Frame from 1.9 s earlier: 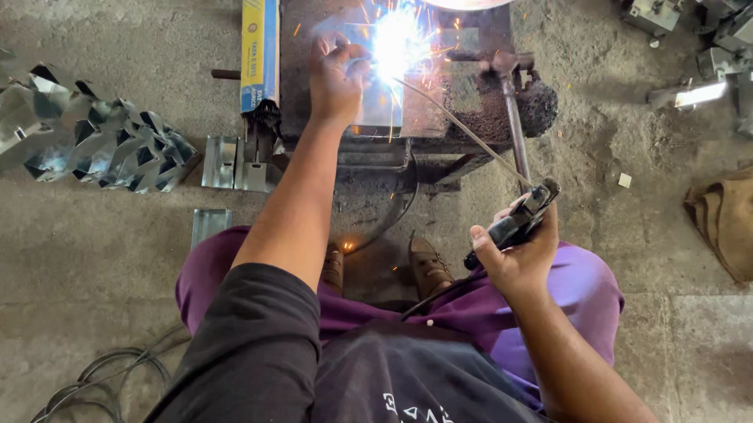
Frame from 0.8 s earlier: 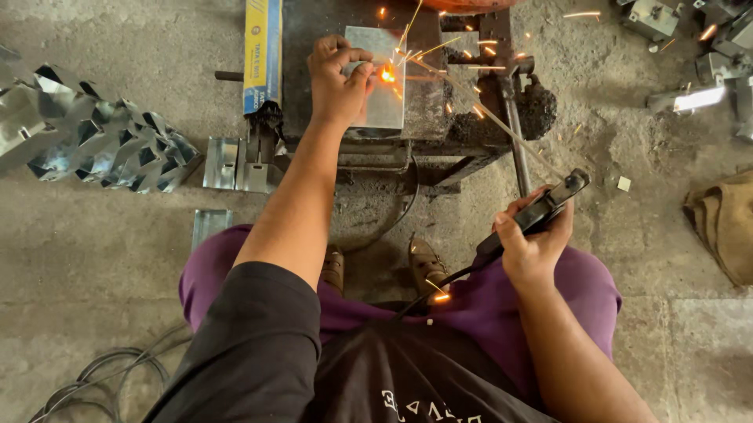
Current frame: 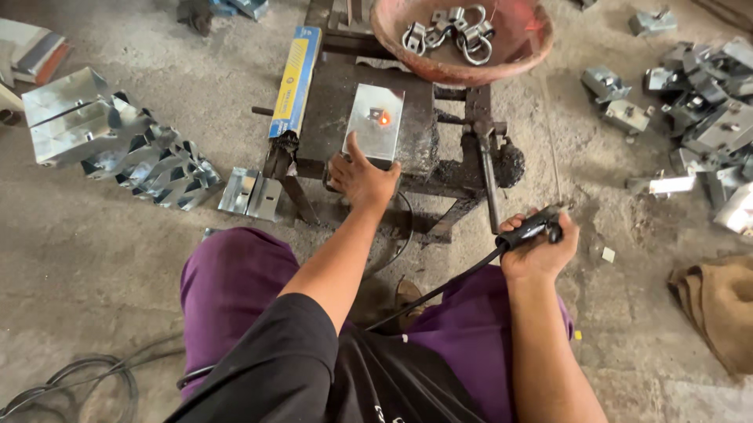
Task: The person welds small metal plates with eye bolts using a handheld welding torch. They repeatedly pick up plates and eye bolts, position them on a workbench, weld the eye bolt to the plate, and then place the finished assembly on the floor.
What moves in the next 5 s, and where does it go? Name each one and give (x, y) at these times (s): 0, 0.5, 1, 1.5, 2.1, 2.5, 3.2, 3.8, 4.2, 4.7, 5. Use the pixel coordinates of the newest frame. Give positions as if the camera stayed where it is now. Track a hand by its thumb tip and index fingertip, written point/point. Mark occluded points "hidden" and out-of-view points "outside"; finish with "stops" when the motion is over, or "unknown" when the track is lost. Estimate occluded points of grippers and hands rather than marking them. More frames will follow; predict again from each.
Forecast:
black welding electrode holder with rod: (532, 228) (536, 226) (550, 224) (526, 219) (514, 229) (515, 218) (517, 216) (516, 216) (520, 213) (554, 222) (485, 229)
galvanized plate with welded ring: (375, 122) (375, 119) (378, 140) stops
left hand: (399, 168)/(351, 134) (333, 161)/(394, 163) (344, 169)/(342, 105) (325, 175)/(328, 109) (325, 175)/(329, 114) (325, 175)/(328, 111) (327, 176)/(328, 111) (326, 174)/(328, 113) (323, 173)/(323, 110) (359, 174)/(337, 106) (406, 296)/(412, 255)
right hand: (570, 212)/(541, 209) (564, 216)/(540, 212) (542, 228)/(549, 212) (494, 239)/(538, 208) (492, 242)/(528, 208) (484, 238)/(532, 207) (485, 244)/(524, 206) (486, 239)/(527, 202) (493, 234)/(518, 205) (556, 232)/(572, 204) (472, 258)/(518, 215)

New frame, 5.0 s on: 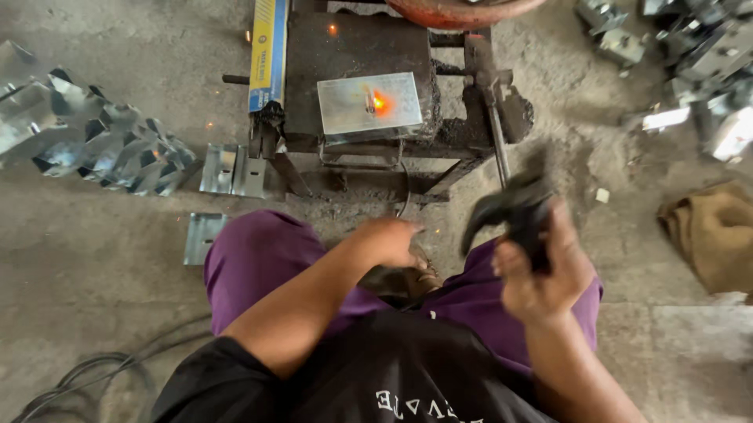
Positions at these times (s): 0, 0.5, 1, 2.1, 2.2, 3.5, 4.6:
black welding electrode holder with rod: (520, 206) (19, 281) outside (38, 266) (43, 265) (259, 274) (263, 264)
right hand: (507, 239)/(556, 188) (344, 269)/(334, 241) (331, 254)/(319, 223) (340, 255)/(329, 226) (341, 256)/(331, 227) (404, 272)/(407, 243) (392, 269)/(402, 240)

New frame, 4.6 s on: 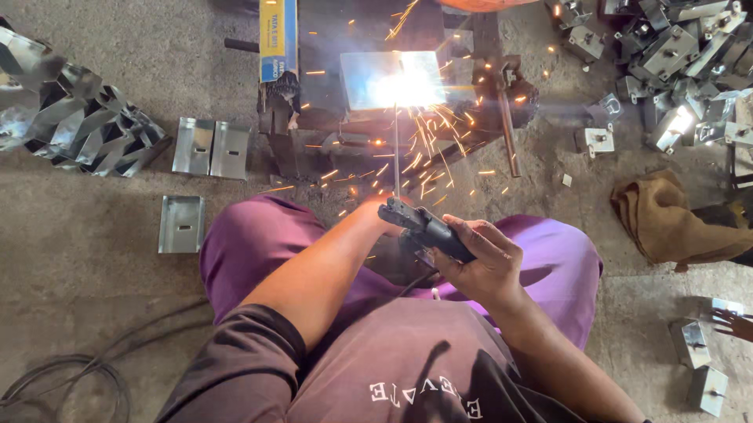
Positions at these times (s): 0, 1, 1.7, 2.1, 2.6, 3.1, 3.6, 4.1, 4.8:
black welding electrode holder with rod: (431, 231) (641, 195) (568, 287) (575, 282) stops
galvanized plate with welded ring: (392, 81) (392, 81) (400, 79) (532, 134) outside outside hidden hidden hidden
galvanized slotted tray plate: (181, 224) (181, 224) (181, 224) (181, 224) (181, 224) (181, 224) (181, 224) (172, 220) (179, 165)
right hand: (434, 246)/(450, 217) (660, 203)/(623, 182) (576, 294)/(563, 291) (578, 301)/(561, 321) (631, 328)/(606, 336) (648, 220)/(629, 230) (512, 193)/(512, 203) (492, 194)/(499, 198) (475, 155)/(486, 156)

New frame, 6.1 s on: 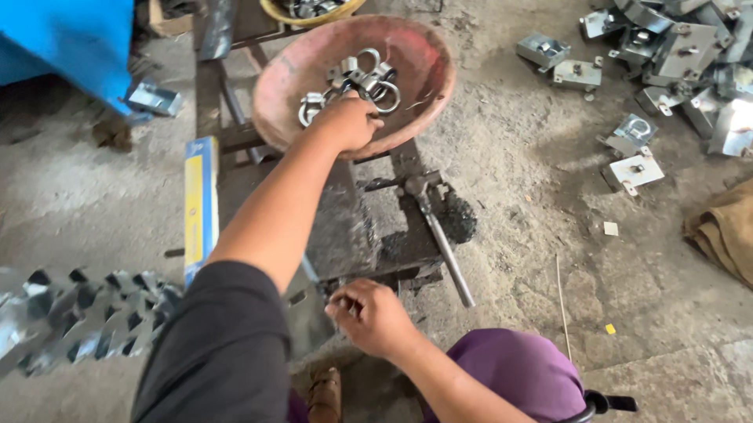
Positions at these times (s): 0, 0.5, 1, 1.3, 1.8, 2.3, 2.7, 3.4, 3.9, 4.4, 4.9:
black welding electrode holder with rod: (598, 403) (598, 403) (598, 403) (598, 403) (598, 403) (598, 403) (598, 403) (598, 403) (598, 403) (598, 403) (623, 398)
galvanized slotted tray plate: (306, 311) (306, 311) (306, 311) (306, 311) (306, 311) (307, 296) (307, 287) (325, 281) (266, 286) (286, 248) (297, 223)
steel eye ring with bracket: hidden (372, 100) (370, 106) (360, 281) (306, 285) (292, 271) (296, 267) (308, 259) (266, 291) (294, 240) (307, 211)
metal-handled hammer: (439, 235) (439, 235) (439, 235) (439, 235) (439, 235) (438, 220) (395, 239) (315, 338) (412, 252) (419, 252) (410, 256)
left hand: (382, 123)/(375, 116) (400, 116)/(380, 105) (363, 105)/(364, 108) (343, 256)/(346, 253) (287, 262)/(293, 263) (281, 249)/(285, 244) (288, 252)/(282, 235) (288, 250)/(283, 239) (246, 259)/(241, 271) (285, 251)/(274, 235) (298, 213)/(290, 206)
right hand: (331, 310)/(335, 303) (361, 287)/(359, 284) (390, 255)/(402, 233) (354, 316)/(349, 299) (362, 325)/(364, 286) (453, 257)/(461, 232) (424, 286)/(433, 292) (369, 360)/(373, 343) (462, 269)/(463, 240) (446, 270)/(462, 239) (626, 394)/(642, 392)

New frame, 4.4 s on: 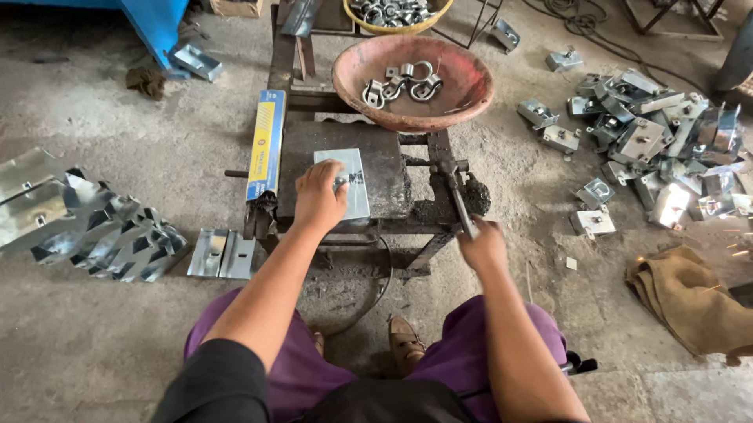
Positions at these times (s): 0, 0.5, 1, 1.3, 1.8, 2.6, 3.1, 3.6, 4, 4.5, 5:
black welding electrode holder with rod: (576, 365) (577, 367) (639, 297) (520, 243) (479, 243) (460, 244) stops
galvanized slotted tray plate: (344, 183) (350, 172) stops
steel eye ring with bracket: (353, 179) (361, 164) stops
left hand: (342, 186)/(339, 170) (353, 163)/(348, 156) (344, 163)/(343, 156) (342, 162)/(342, 158) (340, 163)/(341, 161) (343, 162)/(342, 159) (337, 160)/(338, 157) (339, 163)/(340, 159) (342, 162)/(342, 159) (336, 166)/(335, 163) (336, 166)/(338, 160)
right hand: (461, 236)/(476, 215) (579, 367)/(590, 370) (669, 294)/(661, 274) (524, 227)/(541, 222) (458, 250)/(484, 233) (434, 253)/(462, 238) (432, 258)/(456, 239) stops

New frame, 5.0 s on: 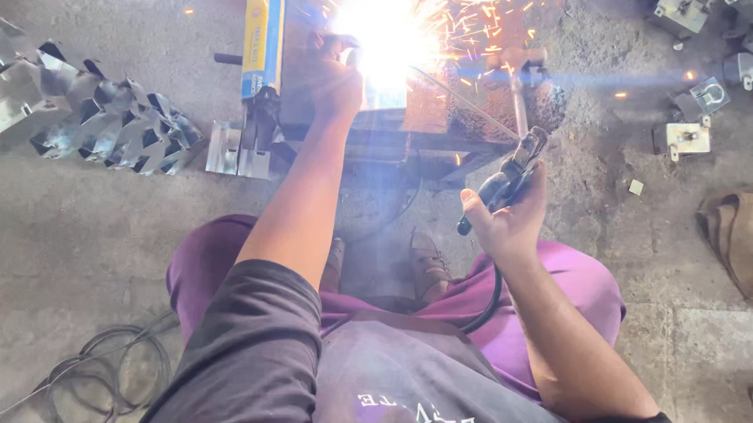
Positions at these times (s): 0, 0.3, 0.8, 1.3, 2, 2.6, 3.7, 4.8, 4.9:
black welding electrode holder with rod: (505, 183) (559, 180) (573, 167) (583, 174) (586, 179) (636, 277) (627, 316) stops
galvanized slotted tray plate: (376, 61) (373, 61) (371, 62) (368, 51) (384, 48) (384, 60) (400, 34) (377, 52) (377, 49)
steel eye ring with bracket: (385, 56) (385, 56) (377, 57) (378, 65) (379, 77) (372, 88) (376, 62) (406, 63) hidden
metal-handled hammer: (519, 106) (519, 106) (519, 106) (519, 106) (519, 106) (519, 106) (519, 106) (666, 82) (438, 110)
left hand: (357, 53)/(359, 44) (365, 47)/(361, 48) (380, 83)/(327, 64) (355, 91)/(338, 93) (334, 93)/(385, 94) (317, 103)/(399, 114) (387, 115)/(384, 89) (366, 95)/(367, 100) (368, 93)/(366, 97)
right hand: (466, 192)/(504, 173) (553, 170)/(574, 152) (601, 140)/(589, 142) (612, 144)/(601, 149) (612, 152)/(605, 151) (683, 266)/(660, 257) (391, 37)/(424, 46) (553, 164)/(545, 159) (457, 163)/(470, 141)

